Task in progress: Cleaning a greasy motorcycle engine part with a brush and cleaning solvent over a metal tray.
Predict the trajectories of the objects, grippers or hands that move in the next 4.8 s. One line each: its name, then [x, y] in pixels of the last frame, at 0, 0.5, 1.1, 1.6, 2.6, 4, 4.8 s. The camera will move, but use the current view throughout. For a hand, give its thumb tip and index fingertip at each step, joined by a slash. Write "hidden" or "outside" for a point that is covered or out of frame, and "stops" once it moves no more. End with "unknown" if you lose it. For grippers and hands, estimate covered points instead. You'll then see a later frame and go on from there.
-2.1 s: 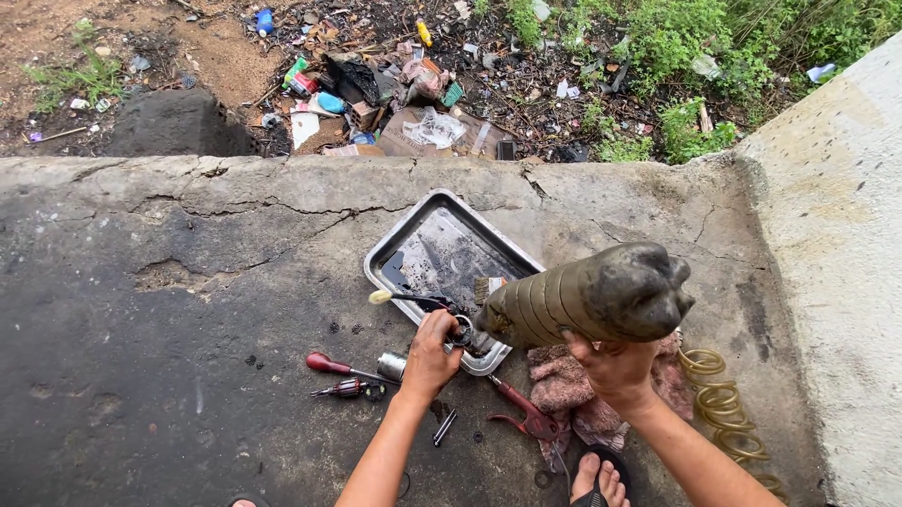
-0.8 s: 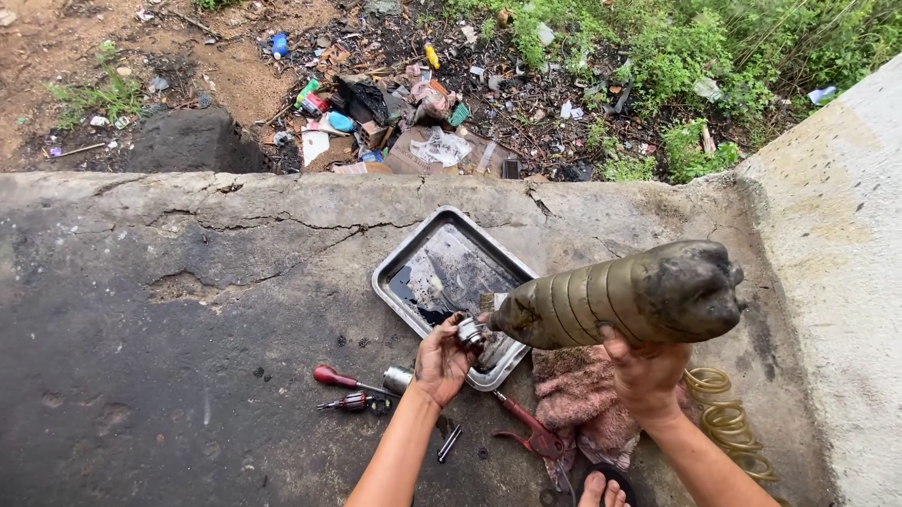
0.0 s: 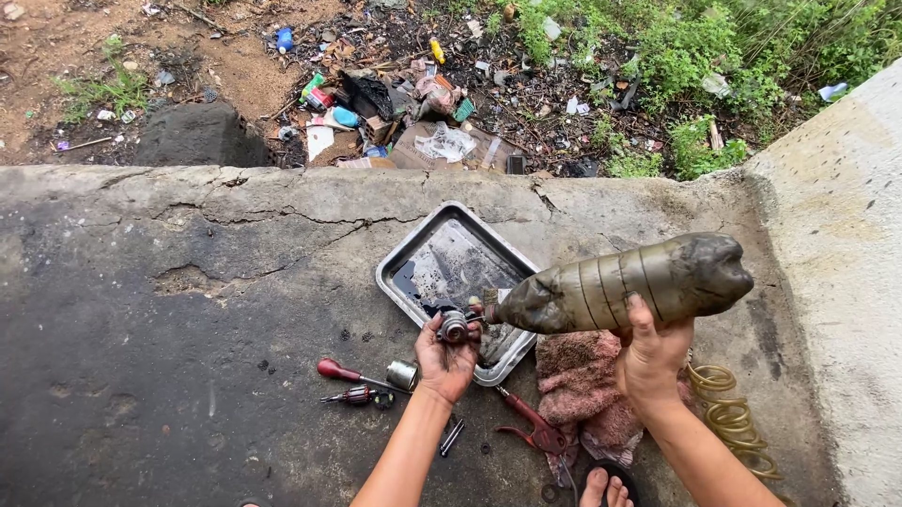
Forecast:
dirty plastic solvent bottle: [624, 287] [614, 288] [618, 289] [611, 293] [613, 294] [614, 290] [618, 322]
left hand: [440, 315]/[469, 309] [460, 317]/[453, 313] [448, 318]/[452, 313] [445, 324]/[450, 307] [468, 315]/[464, 313] [473, 325]/[454, 320] [477, 341]/[459, 308]
right hand: [631, 303]/[662, 274] [611, 313]/[645, 282] [615, 313]/[644, 284] [605, 320]/[641, 285] [609, 325]/[641, 290] [654, 289]/[636, 280] [608, 356]/[646, 316]

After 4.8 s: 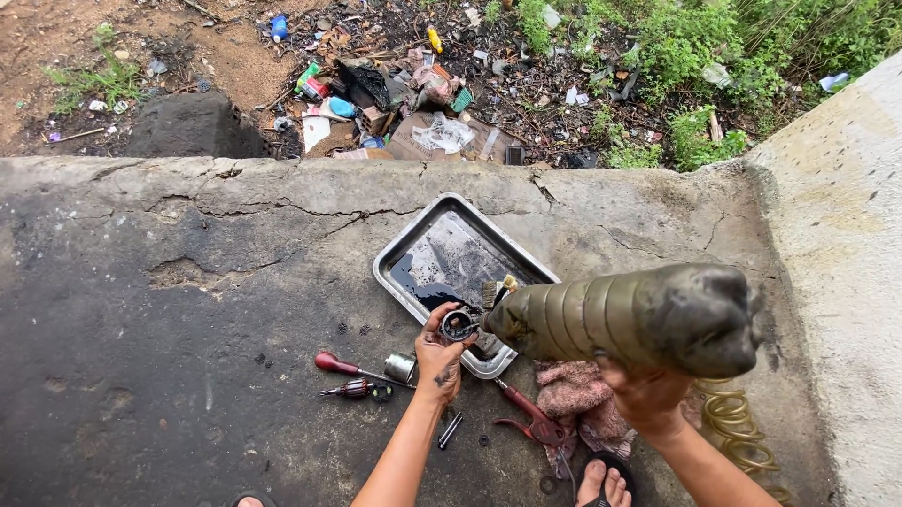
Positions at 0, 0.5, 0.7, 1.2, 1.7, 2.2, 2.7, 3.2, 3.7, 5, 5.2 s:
dirty plastic solvent bottle: [620, 320] [601, 342] [596, 339] [594, 338] [634, 294] [672, 289] [664, 284] [660, 290] [640, 333] [620, 352] [619, 347]
round metal motor housing with wire and plug: [457, 325] [465, 322] [464, 325] [468, 326] [460, 321] [458, 315] [471, 305] [450, 338] [458, 360] [469, 347] [464, 345]
left hand: [478, 338]/[459, 305] [486, 338]/[467, 304] [488, 337]/[467, 305] [490, 335]/[475, 307] [480, 338]/[458, 305] [454, 329]/[457, 293] [472, 324]/[479, 282] [476, 352]/[455, 319] [486, 359]/[448, 340] [489, 349]/[466, 320] [486, 347]/[464, 318]
right hand: [610, 355]/[649, 314] [566, 386]/[563, 355] [570, 378]/[557, 364] [563, 379]/[550, 361] [675, 293]/[660, 282] [716, 291]/[695, 277] [710, 287]/[681, 273] [714, 295]/[677, 278] [680, 338]/[663, 320] [598, 386]/[588, 379] [597, 383]/[586, 379]

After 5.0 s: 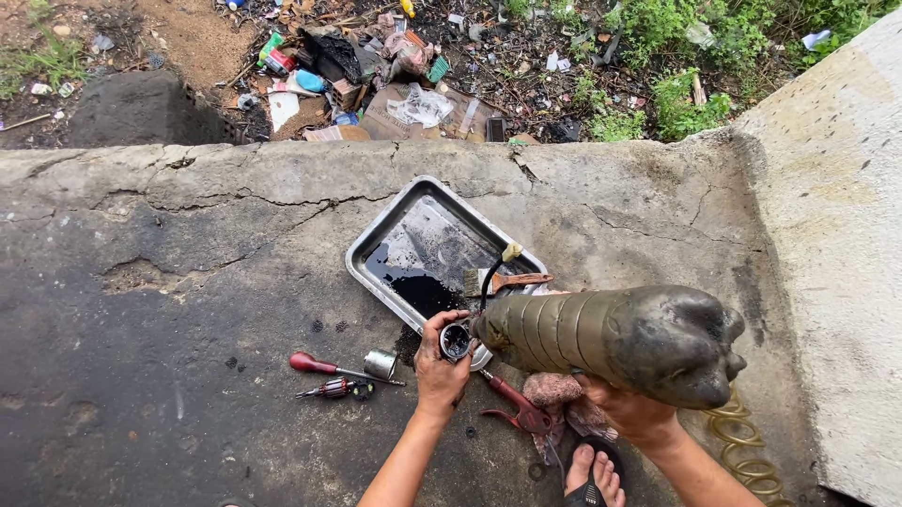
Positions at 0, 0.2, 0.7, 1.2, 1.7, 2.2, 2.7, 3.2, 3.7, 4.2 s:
dirty plastic solvent bottle: [609, 338] [608, 334] [606, 320] [612, 312] [606, 313] stops
round metal motor housing with wire and plug: [455, 341] [450, 339] [455, 339] [455, 311] stops
left hand: [477, 342]/[451, 314] [472, 339]/[449, 312] [479, 345]/[460, 316] [437, 308]/[452, 304] [449, 314]/[452, 309] [458, 320]/[456, 314] [459, 322]/[455, 315] [460, 320]/[457, 319] [454, 320]/[458, 317] [448, 317]/[455, 314]
right hand: [588, 373]/[578, 368] [586, 371]/[576, 369] [592, 358]/[627, 321] [660, 307]/[629, 297] [657, 308]/[630, 297] [649, 309]/[627, 297] [646, 308]/[621, 296] [644, 308]/[620, 295] [648, 307]/[624, 295] [656, 306]/[624, 292]

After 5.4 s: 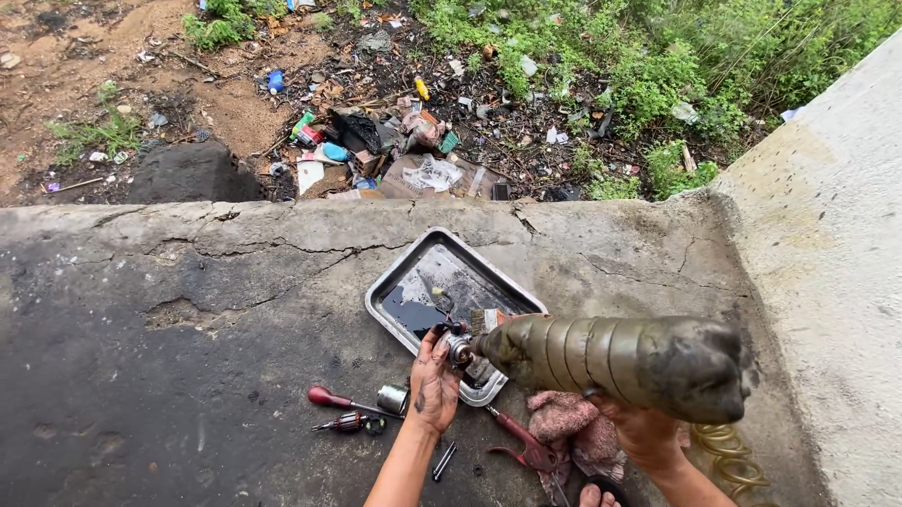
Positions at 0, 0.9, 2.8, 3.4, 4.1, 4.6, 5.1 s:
dirty plastic solvent bottle: [613, 361] [605, 349] [478, 463] [462, 485] outside stops
round metal motor housing with wire and plug: [457, 348] [461, 354] [408, 316] [408, 339] [389, 357] [399, 360] [424, 357]
wooden-handled paintbrush: [496, 320] [496, 320] [496, 320] [496, 320] [450, 310] [429, 326] [455, 341]
left hand: [441, 343]/[441, 324] [448, 340]/[454, 336] [411, 317]/[413, 302] [386, 336]/[404, 316] [374, 341]/[387, 348] [384, 346]/[399, 348] [406, 344]/[423, 343]
right hand: [592, 396]/[601, 377] [584, 382]/[593, 366] [491, 473]/[489, 451] unknown

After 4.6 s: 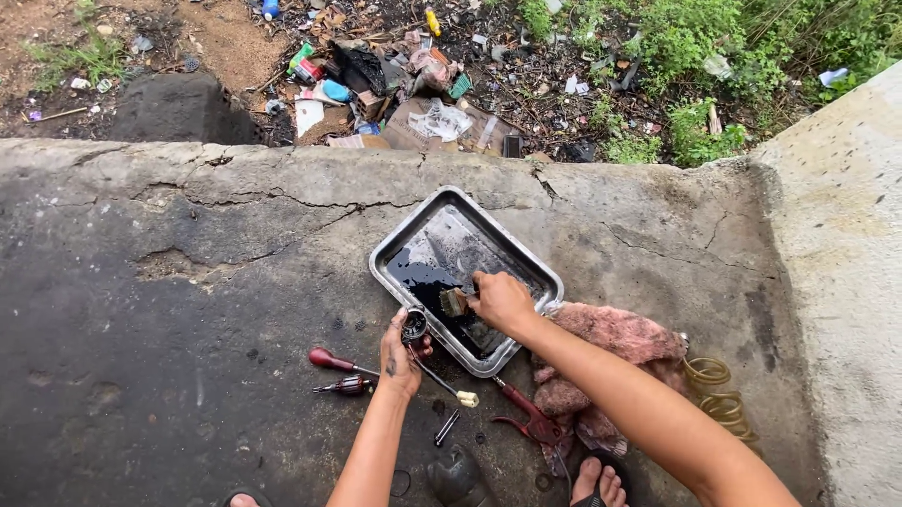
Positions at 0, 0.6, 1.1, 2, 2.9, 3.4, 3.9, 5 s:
round metal motor housing with wire and plug: [414, 327] [440, 325] [466, 325] [467, 337] [467, 348] [467, 347] [466, 344] [457, 342]
wooden-handled paintbrush: [464, 301] [500, 328] [505, 336] [505, 332] [506, 361] [509, 356] [509, 364] [496, 342]
left hand: [399, 312]/[414, 315] [423, 311]/[439, 311] [447, 312]/[468, 311] [448, 315]/[464, 320] [455, 323]/[470, 339] [458, 322]/[474, 338] [454, 318]/[472, 334] [434, 330]/[448, 323]
right hand: [470, 303]/[474, 281] [521, 317]/[521, 323] [494, 345]/[496, 331] [509, 349]/[506, 337] [506, 374]/[490, 361] [508, 372]/[498, 363] [511, 379]/[495, 363] [483, 348]/[481, 339]

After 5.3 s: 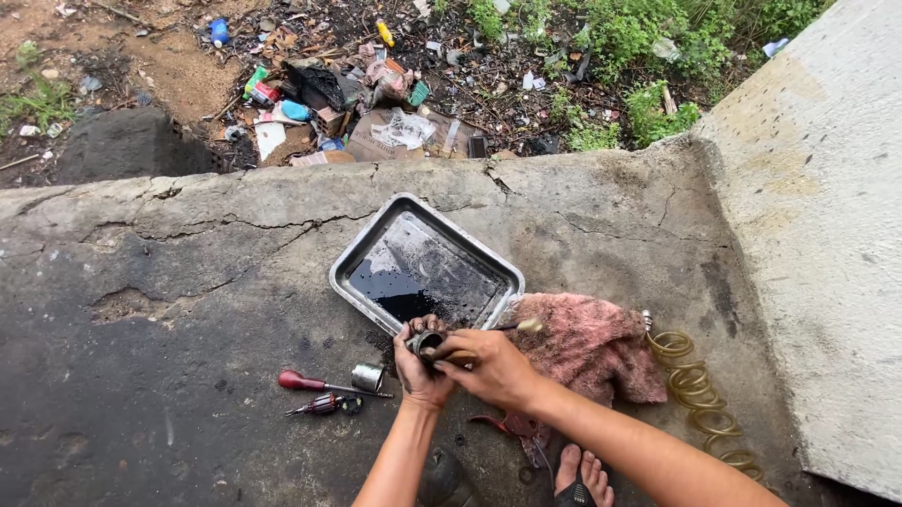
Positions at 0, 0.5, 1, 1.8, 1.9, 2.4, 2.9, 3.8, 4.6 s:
round metal motor housing with wire and plug: [428, 346] [434, 338] [436, 347] [428, 330] [428, 324] [425, 318] [426, 319] [422, 313] [425, 320]
wooden-handled paintbrush: [454, 355] [460, 340] [452, 336] [494, 306] [500, 299] [479, 319] [467, 341] [456, 337] [460, 346]
left hand: [411, 327]/[422, 332] [406, 315]/[429, 324] [423, 316]/[438, 326] [406, 303]/[430, 318] [408, 301]/[432, 310] [396, 298]/[425, 295] [388, 305]/[416, 301] [393, 305]/[412, 293] [399, 316]/[417, 306]
right hand: [446, 357]/[443, 349] [453, 345]/[452, 332] [467, 351]/[456, 338] [488, 316]/[485, 303] [494, 309]/[492, 296] [471, 326]/[472, 311] [457, 354]/[456, 337] [460, 362]/[456, 350] [453, 355]/[451, 334]

